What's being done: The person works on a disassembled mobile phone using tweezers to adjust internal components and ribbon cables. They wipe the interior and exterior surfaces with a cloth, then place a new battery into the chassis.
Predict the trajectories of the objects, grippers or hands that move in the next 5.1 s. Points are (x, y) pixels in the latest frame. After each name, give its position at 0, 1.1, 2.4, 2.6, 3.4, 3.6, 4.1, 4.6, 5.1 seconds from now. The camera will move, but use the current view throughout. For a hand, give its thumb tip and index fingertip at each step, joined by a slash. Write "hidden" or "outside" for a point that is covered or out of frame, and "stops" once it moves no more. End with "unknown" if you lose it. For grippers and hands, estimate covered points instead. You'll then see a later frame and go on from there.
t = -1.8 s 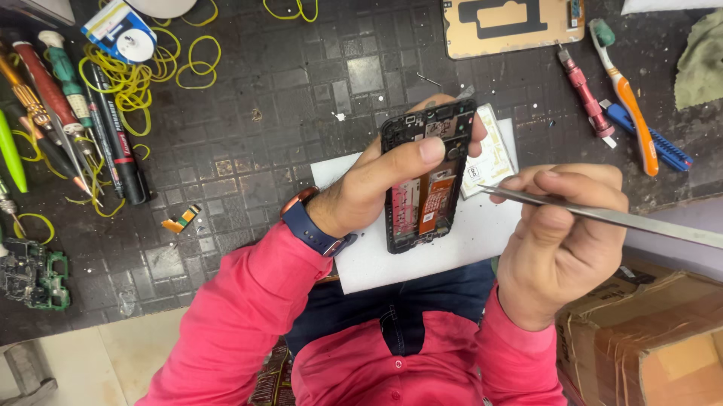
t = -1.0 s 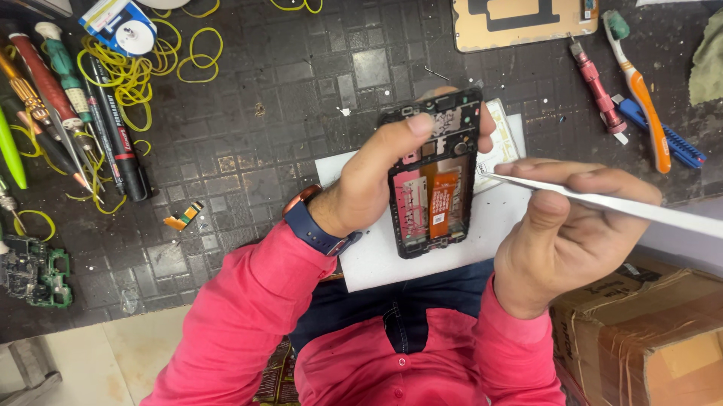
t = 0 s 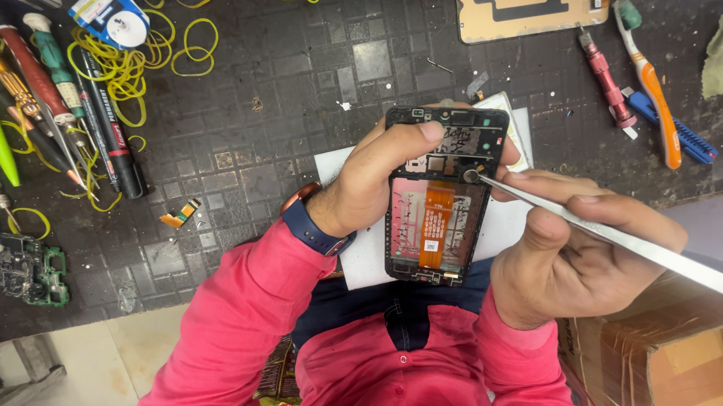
black phone chassis with orange ribbon cable: (442, 195) (442, 206) (427, 221) (431, 231) (494, 163) (419, 143) (423, 144) (422, 152) (436, 167)
long metal tweezers: (604, 232) (618, 235) (628, 214) (667, 214) (705, 162) (600, 177) (608, 241) (632, 318) (592, 268)
small round vibration motor: (471, 176) (472, 177) (473, 196) hidden hidden hidden (408, 216) (396, 225) (404, 229)
left hand: (431, 122)/(492, 148) (431, 127)/(492, 153) (427, 135)/(468, 136) (458, 148)/(497, 165) (294, 98)/(486, 92) (468, 219)/(495, 71) (406, 100)/(488, 148) (381, 117)/(493, 163) (421, 128)/(512, 167)
right hand: (543, 210)/(589, 202) (585, 237)/(597, 205) (601, 210)/(565, 211) (630, 230)/(598, 223) (612, 165)/(638, 172) (526, 183)/(536, 186) (603, 250)/(537, 235) (547, 288)/(578, 278) (542, 254)/(560, 237)

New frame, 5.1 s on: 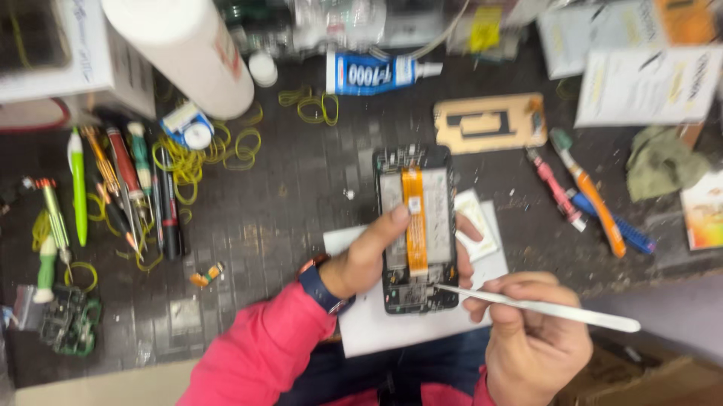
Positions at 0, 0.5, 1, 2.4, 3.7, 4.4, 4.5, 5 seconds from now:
black phone chassis with orange ribbon cable: (416, 229) (429, 248) (430, 249) (436, 228) (428, 230) (431, 231) (433, 236) (433, 248)
long metal tweezers: (538, 307) (532, 298) (528, 290) (519, 286) (501, 275) (493, 276) (494, 282) (493, 294)
small round vibration motor: (394, 274) (406, 290) (409, 292) (414, 272) (406, 274) (404, 266) (405, 271) (404, 281)
left hand: (402, 201)/(472, 232) (424, 215)/(481, 242) (427, 214)/(480, 246) (414, 183)/(479, 218) (401, 187)/(463, 219) (376, 175)/(452, 196) (380, 175)/(455, 195) (391, 189)/(463, 219)
right hand: (500, 296)/(514, 285) (506, 293)/(520, 285) (509, 283)/(512, 286) (497, 290)/(523, 272) (463, 275)/(488, 267) (468, 271)/(488, 271) (468, 276)/(489, 276) (474, 293)/(494, 287)

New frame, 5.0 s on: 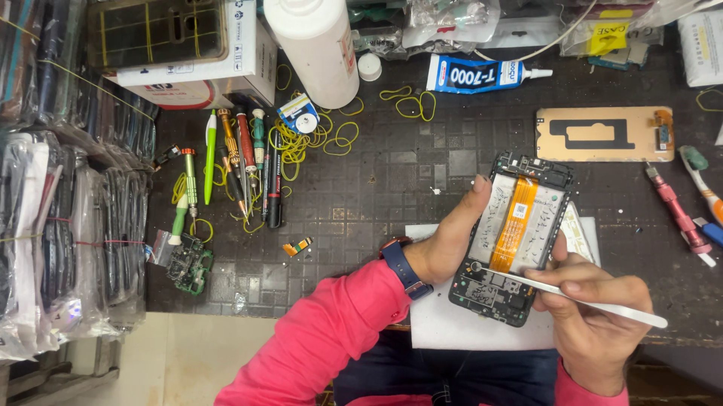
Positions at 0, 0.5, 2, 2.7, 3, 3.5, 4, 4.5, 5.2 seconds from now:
black phone chassis with orange ribbon cable: (512, 239) (507, 234) (499, 229) (500, 229) (495, 212) (485, 202) stops
long metal tweezers: (574, 297) (568, 289) (562, 286) (564, 276) (613, 278) (572, 288) (581, 278) (571, 276) (613, 274)
small round vibration motor: (476, 267) (472, 265) (466, 262) hidden hidden hidden (491, 249) (487, 254) (544, 264)
left hand: (476, 175)/(549, 216) (492, 184)/(550, 222) (498, 192)/(542, 229) (499, 193)/(542, 213) (493, 183)/(540, 210) (497, 184)/(527, 189) (502, 190)/(528, 189) (501, 192)/(528, 189) (502, 190)/(525, 195)
right hand: (551, 293)/(576, 290) (551, 288)/(579, 287) (548, 285)/(575, 276) (555, 278)/(581, 270) (610, 294)/(624, 274) (554, 295)/(579, 283) (572, 287)/(593, 277) (560, 279)/(583, 272) (625, 278)/(624, 279)

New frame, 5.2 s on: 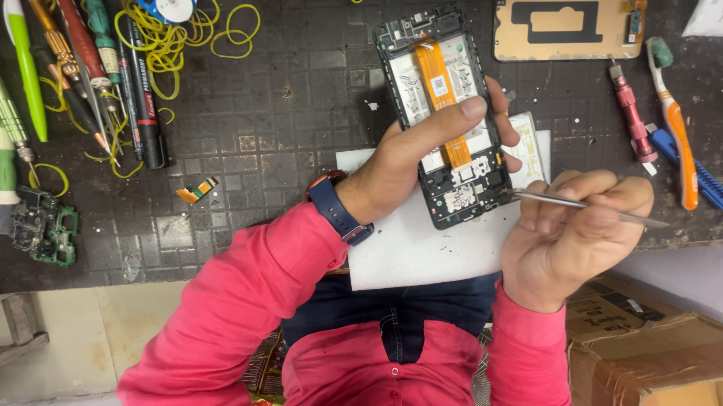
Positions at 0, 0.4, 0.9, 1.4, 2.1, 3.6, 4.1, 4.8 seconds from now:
black phone chassis with orange ribbon cable: (443, 117) (443, 117) (447, 119) (449, 118) (459, 101) (455, 107) (457, 106) (469, 131)
long metal tweezers: (587, 206) (676, 179) (662, 136) (682, 147) (598, 210) hidden hidden hidden
white phone battery with gold print: (521, 149) (521, 149) (521, 149) (521, 149) (521, 149) (590, 108) (607, 91) (619, 99)
small round vibration motor: (508, 195) (583, 140) (574, 102) (587, 111) (594, 115) hidden hidden hidden
left hand: (473, 103)/(498, 106) (463, 98)/(503, 101) (466, 100)/(507, 103) (460, 100)/(506, 102) (448, 89)/(517, 106) (370, 61)/(515, 97) (417, 63)/(527, 98) (491, 148)/(520, 103)
right hand: (607, 216)/(593, 209) (688, 180)/(672, 193) (647, 115)/(658, 139) (686, 133)/(674, 141) (563, 177)/(601, 173) (559, 150)/(607, 118) (626, 156)/(616, 127) (610, 147)/(603, 136)

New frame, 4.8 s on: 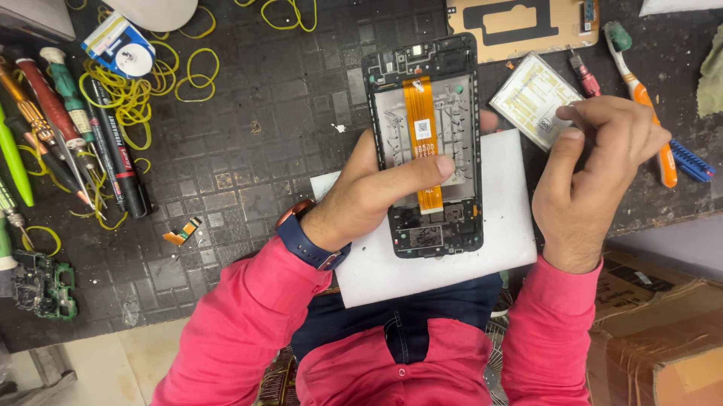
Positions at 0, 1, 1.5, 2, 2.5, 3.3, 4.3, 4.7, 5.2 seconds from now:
black phone chassis with orange ribbon cable: (425, 147) (442, 212) (484, 135) (474, 131) (474, 130) (386, 140) (394, 167) (390, 155) (404, 145)
long metal tweezers: hidden (511, 240) (551, 223) (555, 215) (553, 213) (461, 280) (488, 269) (442, 269) (442, 266)
left hand: (446, 162)/(472, 112) (457, 167)/(490, 154) (413, 105)/(456, 135) (406, 111)/(432, 119) (412, 110)/(431, 127) (368, 78)/(404, 115) (289, 93)/(468, 151) (309, 94)/(445, 132) (326, 96)/(461, 96)
right hand: (576, 139)/(567, 130) (477, 202)/(487, 177) (512, 186)/(494, 170) (504, 175)/(484, 166) (506, 170)/(482, 167) (416, 232)/(433, 201) (449, 240)/(472, 214) (387, 270)/(425, 210) (389, 251)/(429, 202)

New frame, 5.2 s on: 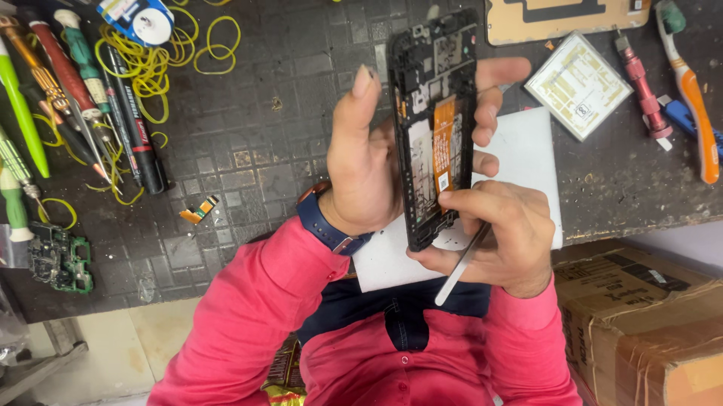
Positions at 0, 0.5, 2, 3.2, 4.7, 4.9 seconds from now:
black phone chassis with orange ribbon cable: (435, 130) (449, 129) (420, 128) (435, 135) (465, 172) (456, 162)
long metal tweezers: (464, 259) (459, 264) (477, 273) (538, 302) (535, 341) (535, 334)
left hand: (359, 72)/(502, 79) (391, 116)/(518, 83) (346, 69)/(484, 91) (364, 86)/(513, 93) (420, 113)/(530, 147) (407, 107)/(516, 132)
right hand: (408, 240)/(455, 193) (407, 234)/(449, 196) (436, 242)/(479, 206) (501, 276)/(556, 244) (524, 302)/(558, 283) (523, 301)/(557, 273)

